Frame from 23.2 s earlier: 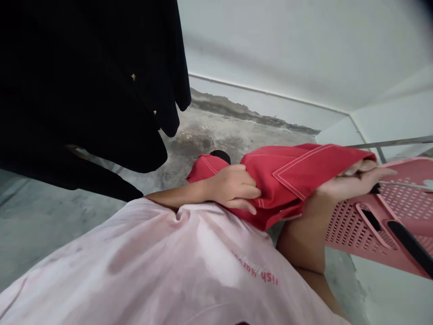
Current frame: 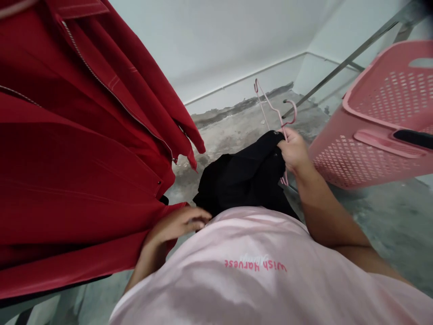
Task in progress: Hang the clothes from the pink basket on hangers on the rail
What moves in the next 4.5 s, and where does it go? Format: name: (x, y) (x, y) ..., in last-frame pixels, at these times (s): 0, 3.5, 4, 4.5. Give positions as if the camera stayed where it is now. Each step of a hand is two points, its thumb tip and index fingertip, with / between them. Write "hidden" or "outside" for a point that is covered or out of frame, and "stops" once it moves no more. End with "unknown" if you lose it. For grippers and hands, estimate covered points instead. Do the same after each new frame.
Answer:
black top with white-striped collar: (244, 179) (229, 173) (236, 170) (253, 160)
pink hanger: (277, 122) (283, 159) (267, 157) (317, 130)
left hand: (208, 210)/(212, 204) (191, 186)/(201, 185) (229, 205)/(224, 196) (252, 225)/(254, 213)
right hand: (273, 139)/(273, 137) (283, 147)/(285, 156) (264, 137)/(265, 148) (298, 111)/(296, 131)

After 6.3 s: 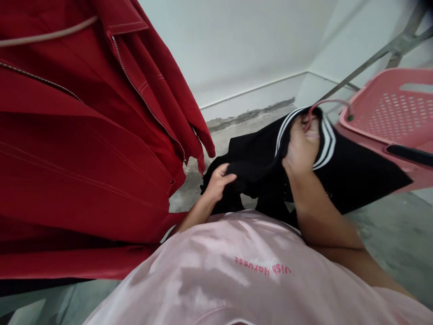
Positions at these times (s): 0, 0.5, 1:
pink hanger: hidden (359, 129) (365, 141)
left hand: (236, 175)/(237, 168) (244, 182)/(244, 172) (197, 140)/(200, 147)

